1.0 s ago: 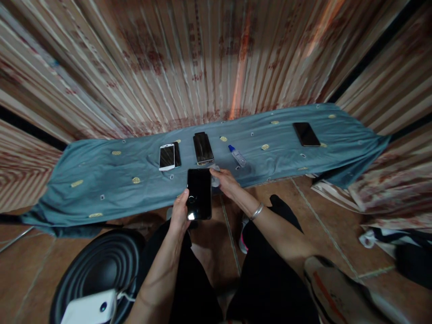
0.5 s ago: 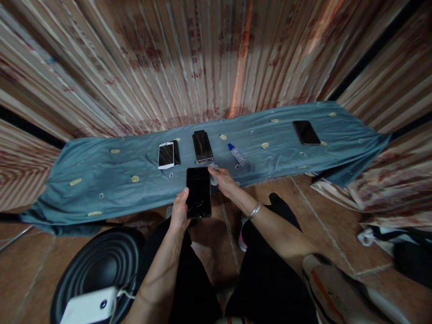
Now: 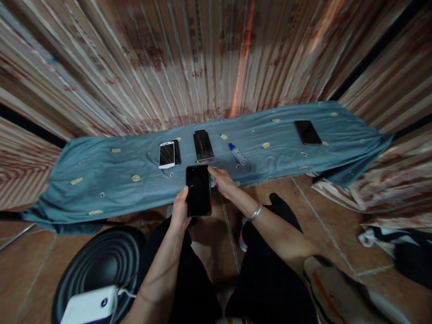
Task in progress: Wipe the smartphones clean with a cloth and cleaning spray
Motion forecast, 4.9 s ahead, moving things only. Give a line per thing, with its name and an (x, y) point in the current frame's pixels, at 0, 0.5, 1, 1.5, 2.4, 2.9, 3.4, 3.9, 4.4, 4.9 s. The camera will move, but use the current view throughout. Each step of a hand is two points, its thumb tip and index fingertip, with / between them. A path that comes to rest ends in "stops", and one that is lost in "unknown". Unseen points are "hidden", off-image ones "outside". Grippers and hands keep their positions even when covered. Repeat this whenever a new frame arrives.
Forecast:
dark gray-green phone case: hidden hidden (200, 188) (198, 194) (195, 196) (194, 196) (195, 197) (192, 195) (195, 194) (203, 190)
small white cleaning cloth: (213, 179) (213, 178) (202, 170) (195, 178) (194, 174) (196, 172) (198, 173) (193, 178) (193, 179) (205, 174)
left hand: (190, 185)/(195, 187) (212, 195)/(188, 176) (208, 194)/(200, 181) (202, 193)/(198, 184) (190, 187)/(197, 189) (187, 188)/(198, 189) (190, 187)/(201, 189) (187, 186)/(195, 188) (189, 185)/(195, 182) (200, 186)/(206, 188)
right hand: (206, 166)/(207, 174) (205, 167)/(210, 176) (198, 177)/(197, 165) (198, 183)/(190, 171) (198, 184)/(190, 168) (200, 184)/(192, 168) (202, 183)/(195, 167) (198, 191)/(188, 175) (199, 193)/(189, 177) (206, 178)/(200, 166)

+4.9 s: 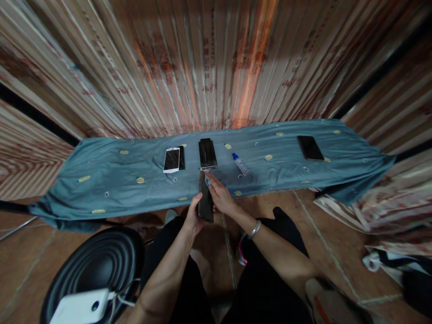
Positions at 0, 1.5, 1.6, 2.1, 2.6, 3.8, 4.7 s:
small white cleaning cloth: (208, 181) (205, 180) (204, 182) (204, 185) (202, 189) (202, 190) (210, 182)
left hand: (202, 193)/(208, 195) (204, 189)/(210, 188) (205, 189)/(210, 189) (205, 190)/(211, 192) (200, 189)/(205, 191) (200, 191)/(206, 192) (208, 199)/(213, 196)
right hand: (209, 186)/(204, 173) (209, 190)/(201, 177) (209, 191)/(199, 179) (211, 193)/(199, 183) (208, 198)/(195, 189) (208, 200)/(197, 187) (211, 188)/(202, 177)

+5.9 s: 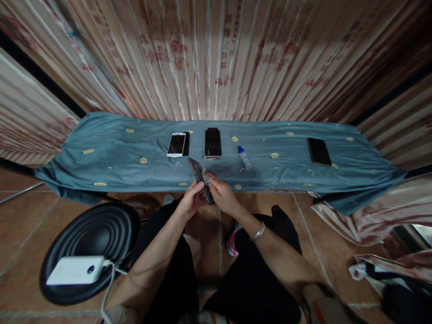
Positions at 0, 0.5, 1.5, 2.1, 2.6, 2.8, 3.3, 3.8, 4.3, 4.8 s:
black smartphone: (201, 181) (197, 180) (188, 174) (195, 178) (195, 178) (189, 176) (199, 182) (195, 176) (193, 179) (204, 188)
dark gray-green phone case: (201, 181) (197, 180) (189, 173) (195, 178) (195, 178) (190, 175) (199, 182) hidden hidden hidden
small white cleaning cloth: (205, 178) (207, 180) (202, 192) (201, 180) (203, 180) (204, 186) (205, 191) (205, 197) (212, 187) (221, 181)
left hand: (204, 183)/(206, 177) (198, 179)/(204, 178) (190, 173)/(192, 173) (199, 180)/(202, 179) (197, 178)/(202, 177) (191, 173)/(196, 175) (198, 177)/(197, 180) unknown
right hand: (209, 184)/(199, 174) (211, 185)/(200, 177) (207, 194)/(196, 187) (209, 188)/(196, 180) (208, 187)/(197, 179) (208, 190)/(196, 184) (198, 196)/(195, 187) (205, 183)/(209, 192) (209, 178)/(208, 178) (215, 167)/(215, 167)

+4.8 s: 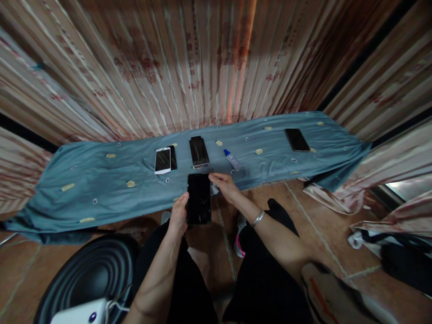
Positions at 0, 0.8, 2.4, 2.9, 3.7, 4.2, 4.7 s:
black smartphone: (199, 199) (200, 200) (197, 196) (191, 194) (187, 190) stops
small white cleaning cloth: (214, 188) (216, 189) (213, 192) (210, 202) (206, 216) (210, 196) (211, 199)
left hand: (191, 192)/(192, 193) (193, 193)/(193, 197) (187, 191)/(189, 194) (181, 190)/(184, 192) (177, 189)/(183, 189) (176, 187)/(181, 188) (176, 190)/(179, 190)
right hand: (206, 176)/(206, 176) (208, 175)/(207, 177) (203, 180)/(204, 185) (198, 191)/(198, 192) (196, 205)/(210, 209) (203, 200)/(201, 200) (204, 201)/(198, 202)

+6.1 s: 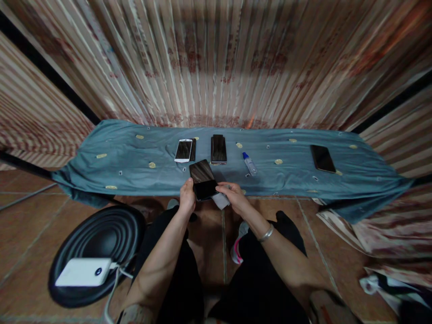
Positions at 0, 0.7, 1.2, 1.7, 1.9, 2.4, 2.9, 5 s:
black smartphone: (203, 180) (225, 162) (224, 163) (217, 162) (210, 162) (195, 169) (196, 171) hidden
small white cleaning cloth: (221, 200) (240, 186) (238, 186) (231, 185) (224, 186) (211, 191) (213, 194) (214, 165)
right hand: (215, 186)/(215, 186) (237, 171)/(239, 172) (235, 170)/(235, 172) (228, 170)/(229, 171) (221, 170)/(220, 172) (205, 178)/(205, 177) (206, 180)/(207, 179) (216, 179)/(211, 162)

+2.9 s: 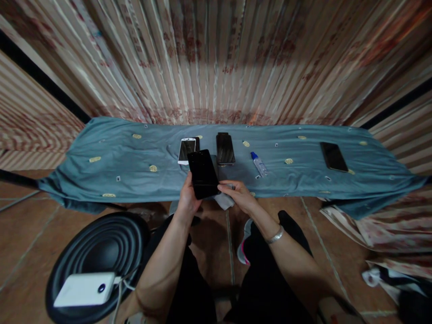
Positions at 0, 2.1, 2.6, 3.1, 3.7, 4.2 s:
black smartphone: (204, 175) hidden (219, 187) stops
small white cleaning cloth: (224, 201) (224, 168) (224, 167) (220, 170) stops
right hand: (217, 186)/(216, 184) (226, 183)/(220, 164) (225, 182)/(220, 163) (223, 185)/(217, 166) (224, 185)/(217, 165) (223, 186)/(215, 168)

